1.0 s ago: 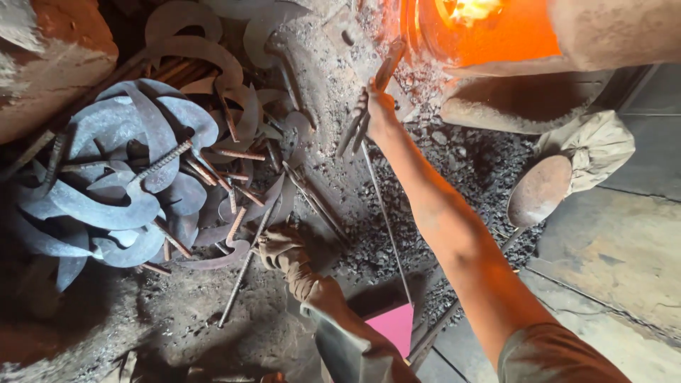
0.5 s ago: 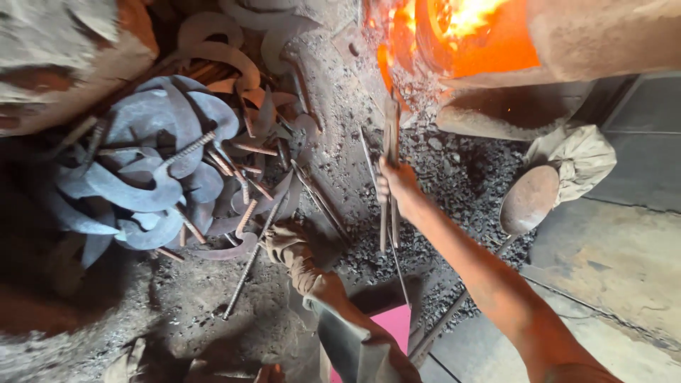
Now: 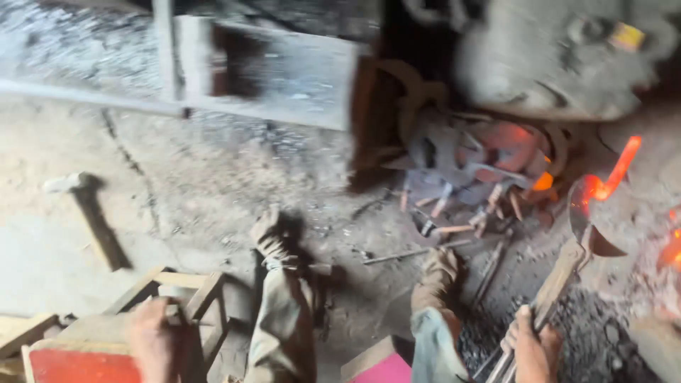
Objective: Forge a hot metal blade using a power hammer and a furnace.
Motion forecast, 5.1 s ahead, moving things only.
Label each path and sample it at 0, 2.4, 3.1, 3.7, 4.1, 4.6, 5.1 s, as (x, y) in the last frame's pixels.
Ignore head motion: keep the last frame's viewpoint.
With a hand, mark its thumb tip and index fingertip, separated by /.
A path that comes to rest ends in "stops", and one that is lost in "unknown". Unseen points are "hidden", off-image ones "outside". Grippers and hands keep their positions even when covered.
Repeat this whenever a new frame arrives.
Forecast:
long metal tongs: (543, 303) (188, 195) (166, 132) (176, 125) (157, 128) (160, 140) (164, 151)
sickle blade with red-hot tang: (591, 197) (143, 90) (107, 43) (128, 34) (101, 37) stops
right hand: (516, 302)/(510, 315) (181, 173)/(183, 197) (163, 119)/(163, 141) (166, 120)/(173, 140) (142, 130)/(150, 147) (155, 125)/(161, 143) (157, 129)/(159, 145)

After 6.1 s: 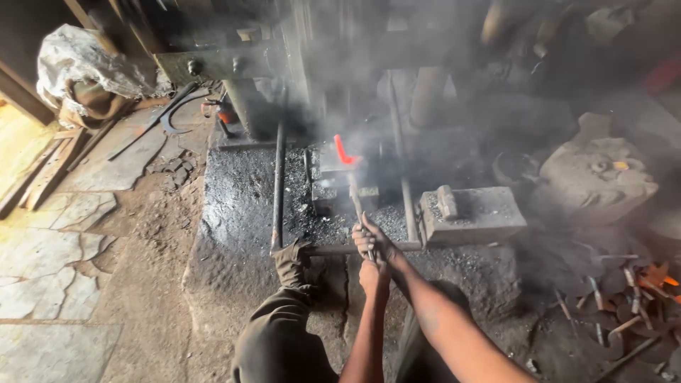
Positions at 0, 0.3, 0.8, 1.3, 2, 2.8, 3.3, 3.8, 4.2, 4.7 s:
sickle blade with red-hot tang: (348, 162) (353, 166) (360, 168) (363, 169) (360, 163) (362, 168) (362, 166) (355, 157) (363, 171) (358, 160)
left hand: (381, 259)/(377, 268) (387, 268)/(385, 274) (383, 266)/(376, 278) (381, 262)/(386, 287) (378, 263)/(383, 288) (380, 267)/(372, 282) (374, 264)/(380, 287) (373, 259)/(383, 284) (378, 261)/(376, 286) (373, 262)/(383, 284)
right hand: (366, 214)/(361, 230) (372, 220)/(366, 235) (373, 225)/(367, 235) (369, 228)/(370, 240) (360, 233)/(368, 246) (369, 225)/(364, 236) (364, 229)/(366, 242) (356, 229)/(365, 241) (365, 226)/(366, 239) (357, 228)/(362, 241)

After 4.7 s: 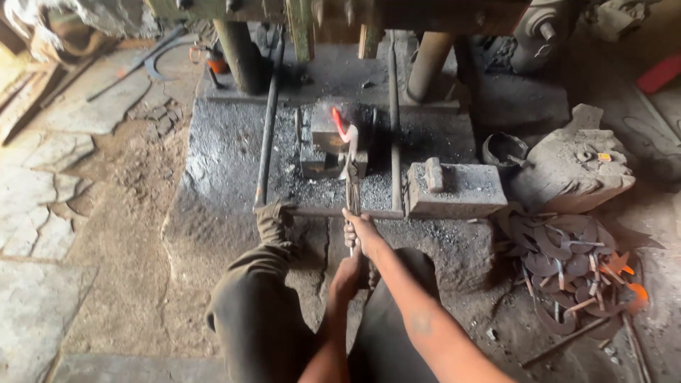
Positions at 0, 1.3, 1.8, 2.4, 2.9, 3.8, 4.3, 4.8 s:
left hand: (358, 242)/(367, 264) (356, 243)/(367, 265) (357, 245)/(350, 263) (362, 249)/(373, 262) (358, 244)/(351, 258) (359, 240)/(359, 264) stops

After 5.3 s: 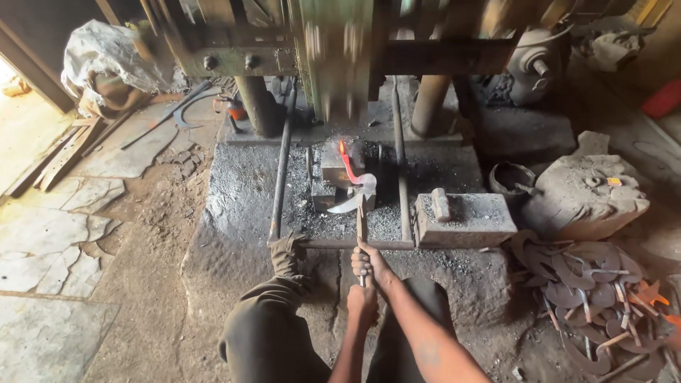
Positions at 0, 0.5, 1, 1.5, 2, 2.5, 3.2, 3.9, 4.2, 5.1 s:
sickle blade with red-hot tang: (360, 180) (353, 174) (358, 182) (349, 169) (358, 178) (353, 167) (367, 180) (356, 178) stops
left hand: (368, 272)/(371, 295) (366, 275)/(377, 298) (366, 271)/(366, 296) (366, 273)/(379, 297) (370, 269)/(366, 286) (373, 266)/(385, 291) (381, 274)/(378, 292) (370, 271)/(377, 297) (368, 268)/(362, 287) (368, 265)/(369, 287)
right hand: (358, 236)/(360, 250) (351, 245)/(360, 257) (359, 237)/(361, 251) (351, 246)/(360, 258) (360, 230)/(363, 244) (356, 240)/(367, 249) (372, 235)/(374, 248) (355, 242)/(362, 253) (360, 232)/(361, 244) (356, 233)/(363, 245)

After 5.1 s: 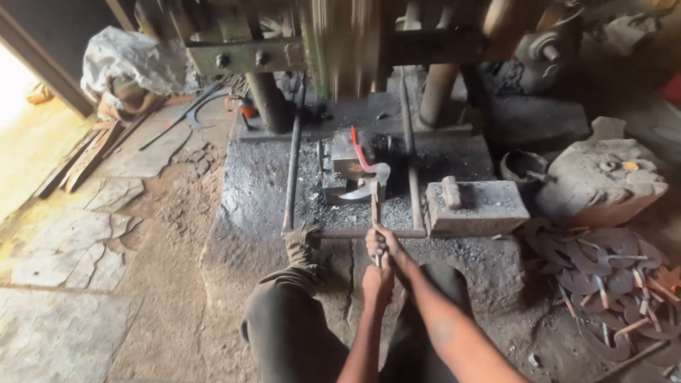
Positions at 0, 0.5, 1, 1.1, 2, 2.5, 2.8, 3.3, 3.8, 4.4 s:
left hand: (385, 256)/(386, 277) (378, 259)/(387, 284) (378, 265)/(390, 288) (380, 264)/(386, 286) (382, 265)/(392, 286) (378, 265)/(375, 282) (377, 262)/(389, 282) (382, 265)/(388, 290) (386, 268)/(387, 287) (383, 268)/(397, 286)
right hand: (372, 224)/(378, 236) (365, 227)/(370, 240) (364, 236)/(373, 248) (365, 233)/(374, 247) (366, 238)/(376, 249) (370, 227)/(373, 240) (361, 231)/(370, 244) (367, 233)/(374, 246) (375, 231)/(378, 244) (368, 237)/(376, 249)

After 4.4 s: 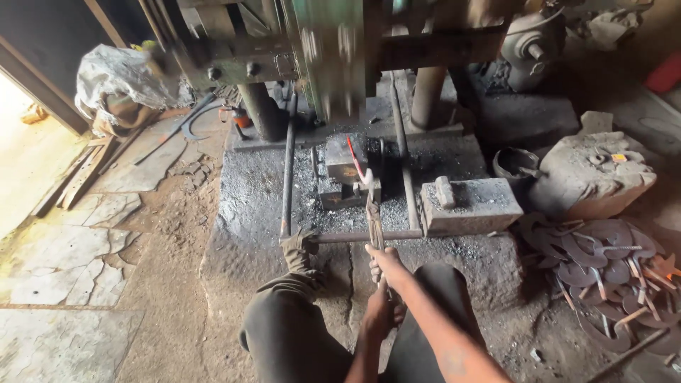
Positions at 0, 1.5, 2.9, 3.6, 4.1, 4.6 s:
long metal tongs: (376, 234) (391, 225) (350, 205) (352, 213) (348, 216) (355, 237)
sickle blade with red-hot tang: (364, 177) (385, 148) (328, 163) (328, 166) (325, 170) (332, 186)
left hand: (383, 275)/(397, 293) (406, 282)/(403, 296) (376, 245)/(373, 252) (377, 255)/(373, 262) (375, 259)/(371, 264) (383, 285)/(378, 289)
right hand: (366, 243)/(375, 256) (378, 232)/(383, 244) (345, 214)/(354, 227) (346, 223)/(354, 235) (342, 226)/(350, 237) (349, 248)/(357, 260)

